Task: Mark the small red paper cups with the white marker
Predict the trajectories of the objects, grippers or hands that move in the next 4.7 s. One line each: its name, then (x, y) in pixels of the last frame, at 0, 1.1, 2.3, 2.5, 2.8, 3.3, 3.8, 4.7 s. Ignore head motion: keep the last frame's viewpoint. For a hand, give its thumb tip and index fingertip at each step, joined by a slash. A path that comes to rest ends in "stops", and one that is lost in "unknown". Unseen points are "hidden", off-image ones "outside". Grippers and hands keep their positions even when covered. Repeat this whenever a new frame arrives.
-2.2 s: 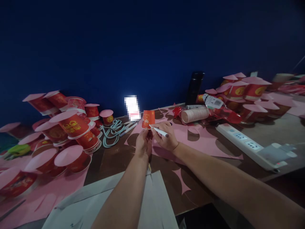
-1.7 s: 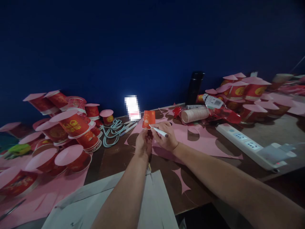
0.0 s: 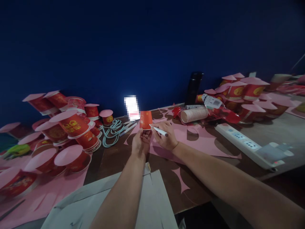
white marker: (159, 130) (159, 131) (161, 131) (161, 130) (162, 130) (163, 125) (162, 126) (161, 129)

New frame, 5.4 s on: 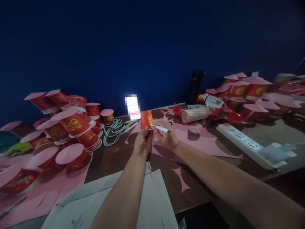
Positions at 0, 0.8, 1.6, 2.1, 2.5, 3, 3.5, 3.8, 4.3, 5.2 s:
small red paper cup: (146, 120) (146, 120) (133, 120) (131, 123) (132, 123) (133, 120) (144, 117) (144, 117) (144, 116) (148, 118)
white marker: (161, 128) (161, 128) (150, 117) (137, 111) (142, 111) (154, 116) (160, 132) (161, 133) (161, 132) (165, 129)
left hand: (148, 127)/(147, 127) (147, 127)/(147, 127) (138, 126)/(139, 127) (135, 127)/(137, 130) (136, 128)/(137, 128) (137, 126)/(137, 127) (144, 126)/(143, 127) (145, 126)/(144, 126) (150, 127)/(147, 126) (150, 127)/(151, 129)
right hand: (154, 128)/(152, 125) (154, 127)/(152, 127) (149, 119)/(143, 112) (142, 117)/(136, 115) (144, 114)/(138, 111) (150, 116)/(148, 107) (155, 130)/(151, 125) (155, 131)/(152, 125) (155, 131)/(151, 125) (158, 129)/(156, 124)

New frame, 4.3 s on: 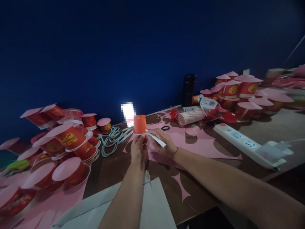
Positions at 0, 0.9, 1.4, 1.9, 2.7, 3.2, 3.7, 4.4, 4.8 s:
small red paper cup: (140, 124) (144, 125) (147, 125) stops
left hand: (146, 134)/(143, 134) (146, 134)/(147, 136) (148, 135)/(150, 135) (150, 135)/(151, 136) (151, 136)/(152, 137) (151, 136)/(152, 136) (150, 135)/(151, 137) (149, 135)/(150, 135) (148, 134)/(148, 135)

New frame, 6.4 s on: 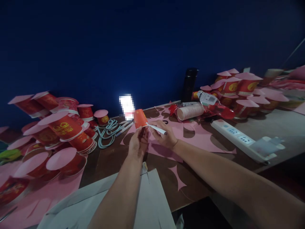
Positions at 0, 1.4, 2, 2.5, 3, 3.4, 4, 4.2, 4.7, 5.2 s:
small red paper cup: (140, 118) (145, 119) stops
left hand: (142, 128)/(142, 127) (148, 128)/(148, 127) (150, 128)/(149, 130) stops

